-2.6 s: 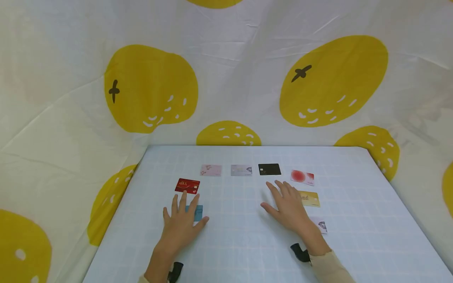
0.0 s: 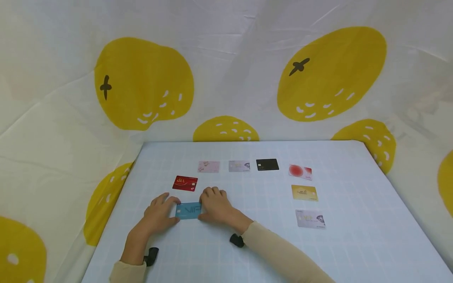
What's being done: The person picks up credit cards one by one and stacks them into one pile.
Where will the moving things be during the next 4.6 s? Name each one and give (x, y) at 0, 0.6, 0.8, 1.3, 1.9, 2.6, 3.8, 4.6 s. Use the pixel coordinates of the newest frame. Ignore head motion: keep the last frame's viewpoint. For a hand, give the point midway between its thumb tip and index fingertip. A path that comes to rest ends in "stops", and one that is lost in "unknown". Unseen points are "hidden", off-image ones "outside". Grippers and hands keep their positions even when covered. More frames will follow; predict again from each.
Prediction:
blue VIP card: (188, 211) (188, 211) (188, 211) (187, 212) (188, 210) (199, 201) (244, 188) (249, 187)
left hand: (177, 215) (176, 214) (177, 215) (176, 215) (174, 210) (184, 202) (232, 189) (237, 188)
right hand: (198, 212) (198, 211) (198, 211) (197, 208) (197, 205) (209, 195) (255, 182) (261, 181)

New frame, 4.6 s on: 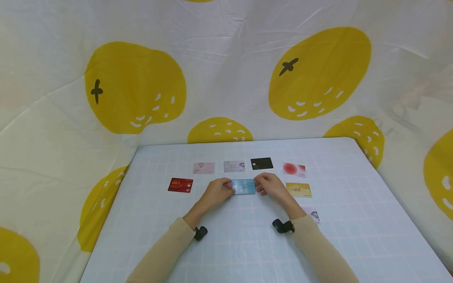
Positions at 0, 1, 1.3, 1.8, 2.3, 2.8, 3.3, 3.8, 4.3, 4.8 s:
left hand: (233, 187) (234, 189) (234, 189) (232, 188) (208, 184) (180, 181) (171, 183) stops
right hand: (255, 180) (253, 182) (254, 182) (252, 181) (236, 180) (214, 181) (194, 183) (188, 186) stops

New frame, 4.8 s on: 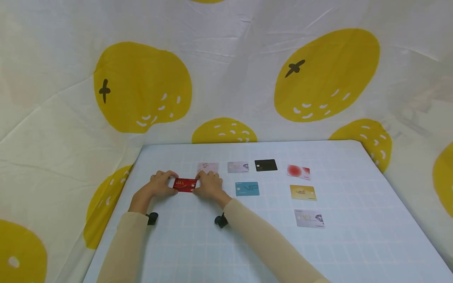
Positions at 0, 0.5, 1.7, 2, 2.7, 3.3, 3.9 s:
dark red VIP card: (185, 185) (185, 185) (184, 185) (186, 183) (194, 183) (219, 181) (242, 182)
left hand: (175, 186) (175, 186) (174, 185) (172, 183) (180, 183) (205, 182) (230, 182)
right hand: (193, 187) (192, 187) (192, 184) (193, 184) (202, 181) (229, 179) (254, 180)

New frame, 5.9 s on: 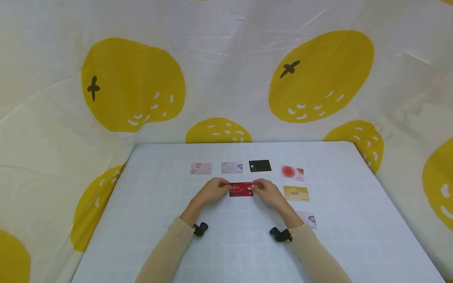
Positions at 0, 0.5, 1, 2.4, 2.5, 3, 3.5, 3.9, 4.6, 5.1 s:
left hand: (229, 187) (229, 187) (213, 183) (190, 167) stops
right hand: (251, 187) (252, 186) (250, 178) (209, 164) (209, 166) (209, 169) (210, 169) (209, 168) (209, 165) (208, 164)

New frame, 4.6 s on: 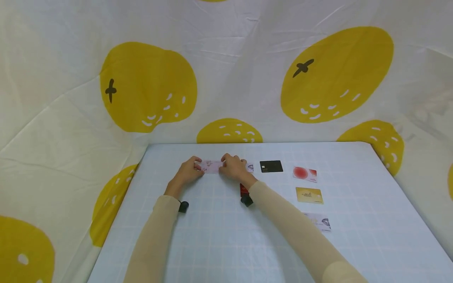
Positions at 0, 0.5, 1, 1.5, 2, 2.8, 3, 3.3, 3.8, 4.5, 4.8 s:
pale pink card: (212, 167) (213, 167) (218, 168) (230, 174) (244, 181) (252, 188) stops
left hand: (200, 167) (201, 168) (205, 168) (218, 174) (230, 182) (239, 188) (239, 189) (239, 190) stops
right hand: (220, 166) (219, 164) (227, 165) (241, 171) (256, 179) (263, 185) stops

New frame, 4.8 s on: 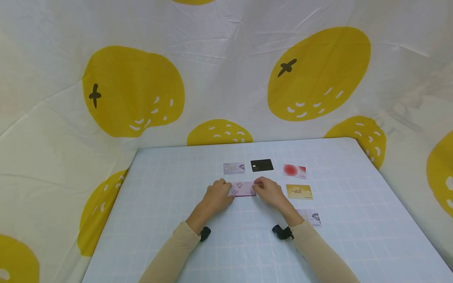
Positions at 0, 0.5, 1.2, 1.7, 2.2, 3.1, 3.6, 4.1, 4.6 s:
left hand: (231, 194) (231, 194) (231, 190) (225, 172) stops
right hand: (253, 186) (253, 186) (253, 183) (248, 166) (241, 165) stops

